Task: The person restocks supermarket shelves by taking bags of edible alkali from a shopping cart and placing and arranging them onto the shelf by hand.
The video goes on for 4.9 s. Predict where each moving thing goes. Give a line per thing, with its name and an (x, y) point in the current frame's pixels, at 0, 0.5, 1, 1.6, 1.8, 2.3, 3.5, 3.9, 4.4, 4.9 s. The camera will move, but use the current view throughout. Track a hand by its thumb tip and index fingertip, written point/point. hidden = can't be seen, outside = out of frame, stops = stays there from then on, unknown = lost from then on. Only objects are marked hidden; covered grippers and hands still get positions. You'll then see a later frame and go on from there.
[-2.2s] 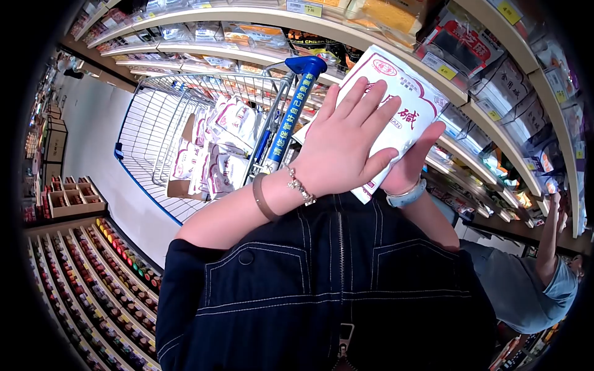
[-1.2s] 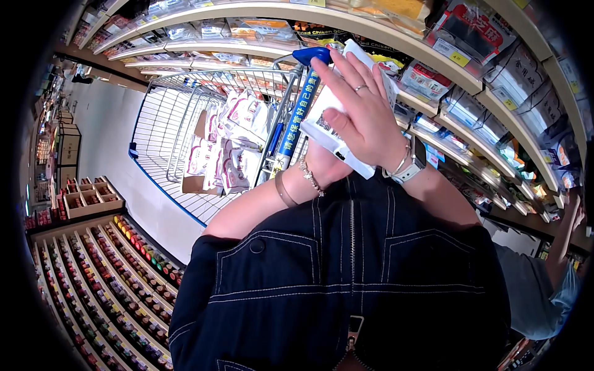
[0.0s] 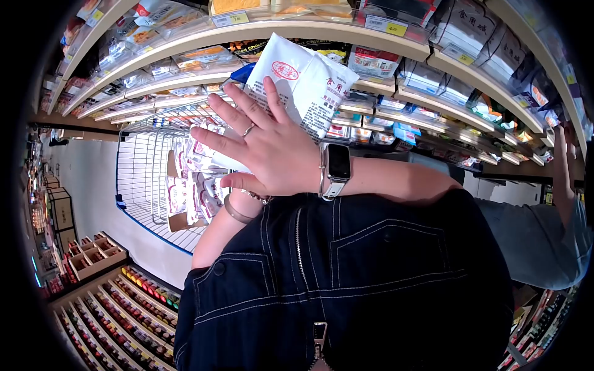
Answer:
white edible alkali bag: (290, 102) (263, 101) (311, 105) (361, 97) (371, 101) (349, 79) (355, 94) (358, 90) (373, 81) (374, 84)
stack of white edible alkali bags: (461, 28) (461, 28) (461, 28) (461, 28) (461, 28) (464, 25) (451, 16) (458, 18) stops
stack of white edible alkali bags: (503, 54) (503, 54) (503, 54) (503, 54) (503, 54) (503, 54) (503, 54) (503, 54) (499, 46) (494, 43)
left hand: (246, 105)/(284, 87) (219, 126)/(255, 95) (309, 118)/(291, 73) (338, 91)/(328, 79) (340, 86)/(365, 80) (329, 81)/(341, 76) (337, 98)/(344, 91) (342, 93)/(347, 87) (356, 82)/(363, 80) (359, 86)/(364, 83)
right hand: (222, 186)/(197, 134) (275, 102)/(285, 52) (302, 124)/(292, 97) (358, 105)/(338, 91) (379, 82)/(368, 60) (461, 34)/(466, 47) (454, 24)/(451, 22) (505, 66)/(504, 64) (498, 56)/(499, 57) (496, 51)/(497, 51)

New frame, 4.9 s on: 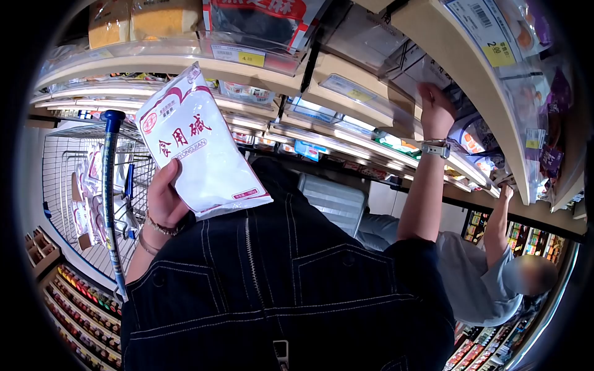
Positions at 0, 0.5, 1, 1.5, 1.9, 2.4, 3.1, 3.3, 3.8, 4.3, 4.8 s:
white edible alkali bag: (198, 147) (207, 162) (208, 166) (213, 182) (194, 176) (287, 128) (384, 60) (375, 50) (376, 49) (349, 59) (349, 59)
stack of white edible alkali bags: (422, 74) (422, 71) (410, 74) (410, 74) (410, 74) (410, 74) hidden hidden hidden hidden hidden
left hand: (170, 160)/(192, 142) (181, 175)/(202, 155) (196, 176)/(203, 150) (203, 200)/(210, 171) (195, 217)/(199, 185) (247, 181)/(254, 150) (357, 76)/(338, 44) (352, 108)/(358, 58) (345, 104)/(362, 77) (157, 177)/(159, 152) (88, 169)/(81, 170)
right hand: (421, 86)/(424, 85) (421, 82)/(425, 81) (342, 107)/(345, 87) (230, 110)/(218, 105) (205, 103)/(194, 110) (371, 70)/(338, 68) (457, 38)/(447, 29) (441, 31)/(442, 22) (414, 39)/(420, 29) (440, 78)/(448, 69) (388, 76)/(418, 69)

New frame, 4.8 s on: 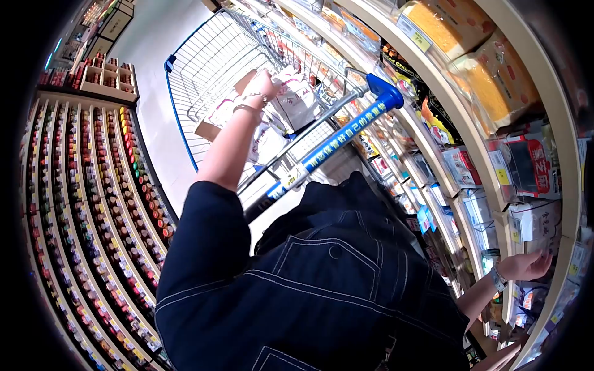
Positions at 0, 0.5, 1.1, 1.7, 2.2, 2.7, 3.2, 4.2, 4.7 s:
pair of white edible alkali bags: (292, 102) (294, 97) (364, 94) (327, 189) (323, 200) (336, 173) (351, 184) (493, 265) (501, 318)
left hand: (280, 84)/(268, 76) (291, 86)/(283, 87) (370, 249)/(373, 162) (314, 203)/(320, 159) (314, 217)/(316, 175) (330, 184)/(337, 153) (332, 194)/(352, 159) (509, 257)/(518, 220) (534, 296)/(535, 300)
right hand: (541, 249)/(550, 254) (501, 221)/(511, 213) (372, 139)/(375, 110) (356, 197)/(384, 164) (359, 249)/(374, 252) (362, 202)/(371, 162) (352, 227)/(359, 197) (489, 274)/(477, 235) (475, 334)/(492, 292)

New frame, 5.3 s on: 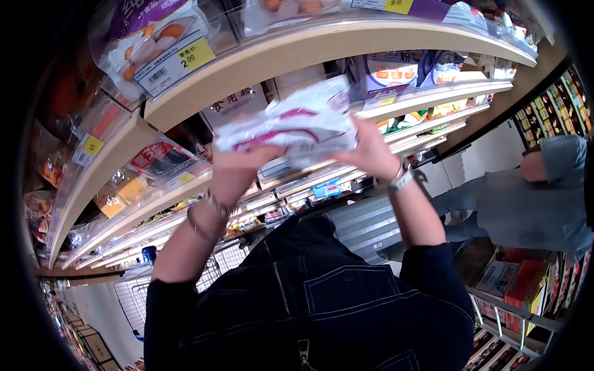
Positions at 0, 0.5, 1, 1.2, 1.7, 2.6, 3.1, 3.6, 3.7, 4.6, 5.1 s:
pair of white edible alkali bags: (290, 125) (323, 102) (315, 90) (311, 90) (304, 83) (313, 77) stops
pair of white edible alkali bags: hidden hidden hidden hidden hidden hidden (177, 327) (177, 326) (178, 327) (121, 292) (147, 312)
left hand: (282, 151)/(272, 125) (300, 112)/(302, 95) (292, 63)/(282, 61) (282, 64)/(277, 64) (327, 122)/(316, 110) (201, 286)/(197, 268) (160, 335)/(156, 330) (181, 327)/(179, 329) (182, 327)/(182, 329) (123, 342)/(112, 325) (171, 338)/(151, 304)
right hand: (329, 156)/(327, 118) (336, 86)/(336, 72) (320, 64)/(325, 47) (319, 62)/(325, 43) (305, 62)/(329, 37) (306, 100)/(313, 96) (175, 185)/(172, 168) (164, 236)/(155, 221) (164, 249)/(156, 235) (140, 308)/(135, 291) (160, 325)/(152, 302)

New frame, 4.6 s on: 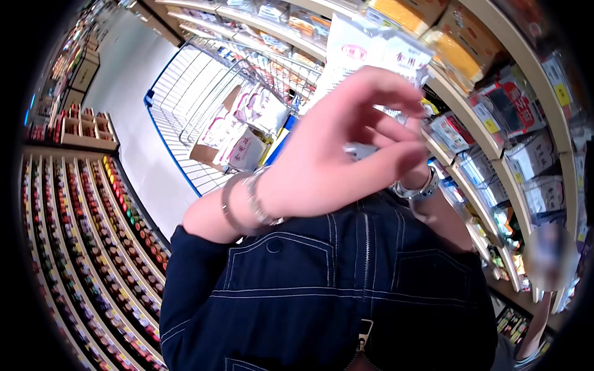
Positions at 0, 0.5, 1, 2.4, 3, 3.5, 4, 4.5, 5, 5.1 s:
pair of white edible alkali bags: (373, 70) (388, 140) (390, 171) (430, 170) (449, 163) (454, 156) (459, 159) (467, 158) (502, 187) (499, 205)
left hand: (419, 152)/(407, 91) (369, 201)/(361, 127) (364, 215)/(367, 168) (405, 200)/(405, 170) (427, 182)/(425, 164) (439, 177)/(427, 157) (444, 180)/(433, 160) (453, 180)/(440, 158) (480, 179)/(490, 182) (483, 199)/(474, 203)
right hand: (379, 122)/(378, 95) (387, 175)/(394, 138) (408, 202)/(449, 153) (414, 212)/(418, 180) (527, 167)/(531, 162) (520, 161)/(516, 163) (519, 153)/(517, 161) (521, 150)/(519, 157) (499, 190)/(476, 163) (505, 190)/(483, 162)

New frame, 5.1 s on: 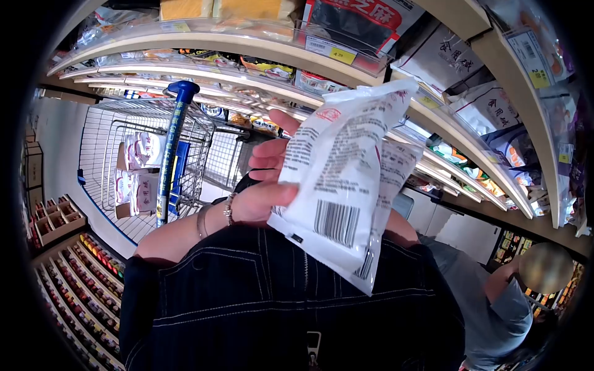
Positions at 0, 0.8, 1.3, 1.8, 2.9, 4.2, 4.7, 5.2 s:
pair of white edible alkali bags: (342, 181) (374, 162) (466, 132) (475, 86) (468, 76) (454, 73) (446, 79) (448, 81)
left hand: (287, 189)/(322, 179) (329, 142)/(340, 141) (411, 137)/(429, 96) (436, 89)/(436, 58) (453, 96)/(438, 59) (440, 85)/(421, 54) (412, 103)/(398, 69) (421, 96)/(400, 56)
right hand: (348, 152)/(293, 127) (403, 161)/(391, 135) (463, 148)/(486, 134) (475, 101)/(482, 92) (474, 85)/(478, 67) (444, 99)/(448, 87) (452, 103)/(456, 95) (451, 103)/(453, 98)

